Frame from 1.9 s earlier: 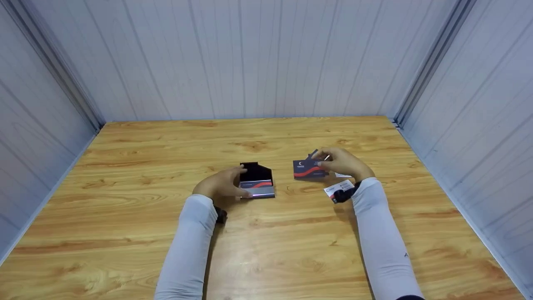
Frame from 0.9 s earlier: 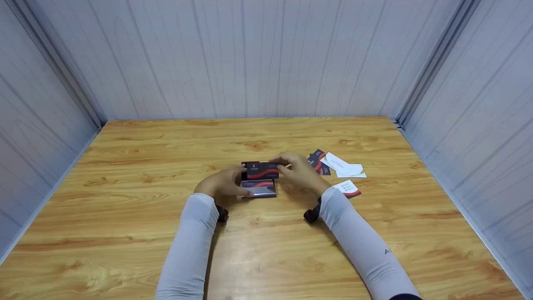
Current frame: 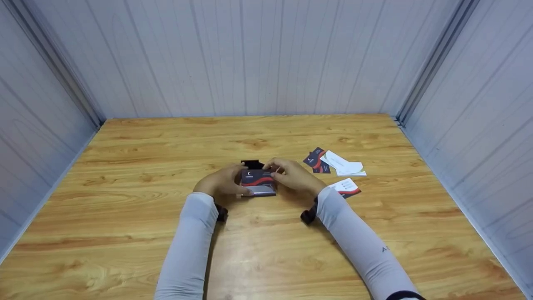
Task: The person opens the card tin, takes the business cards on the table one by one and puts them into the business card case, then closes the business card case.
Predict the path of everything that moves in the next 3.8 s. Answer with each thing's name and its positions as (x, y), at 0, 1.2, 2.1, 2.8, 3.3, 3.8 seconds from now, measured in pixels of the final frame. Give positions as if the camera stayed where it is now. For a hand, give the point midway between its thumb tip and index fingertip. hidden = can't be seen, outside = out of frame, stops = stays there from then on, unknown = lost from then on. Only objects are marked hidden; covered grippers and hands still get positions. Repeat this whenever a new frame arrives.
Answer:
right hand: (265, 171) (264, 178) (311, 151) (338, 161) stops

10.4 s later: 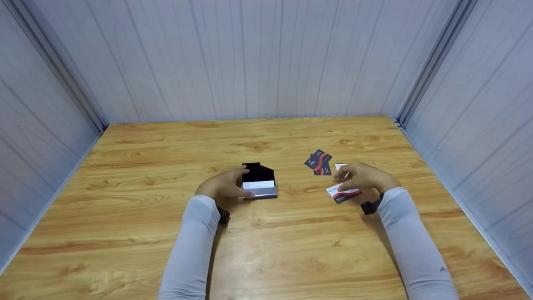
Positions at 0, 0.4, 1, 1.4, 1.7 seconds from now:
white business card with red wave: (343, 193) (343, 193) (344, 192) (335, 184) (324, 175)
right hand: (333, 183) (341, 191) (342, 188) (338, 177) (327, 167)

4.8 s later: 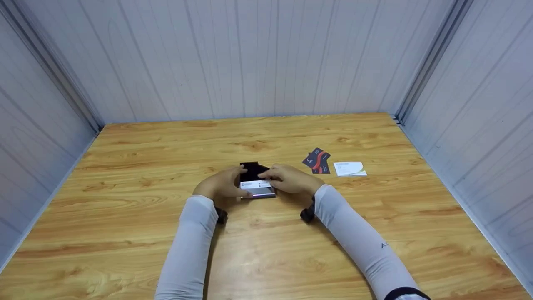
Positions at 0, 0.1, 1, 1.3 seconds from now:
right hand: (261, 179) (262, 179) (309, 157) (324, 155)

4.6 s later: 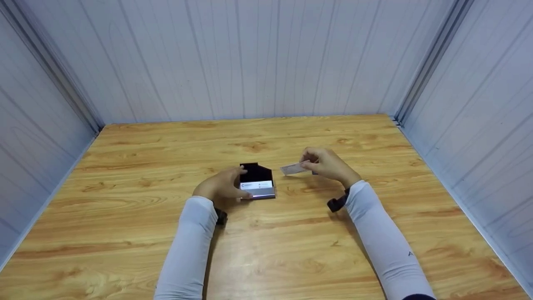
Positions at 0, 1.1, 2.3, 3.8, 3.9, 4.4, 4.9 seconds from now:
white business card with small print: (296, 168) (255, 177) (256, 185) stops
right hand: (298, 163) (262, 169) (262, 181) (304, 154) (307, 154) (313, 155) (317, 154)

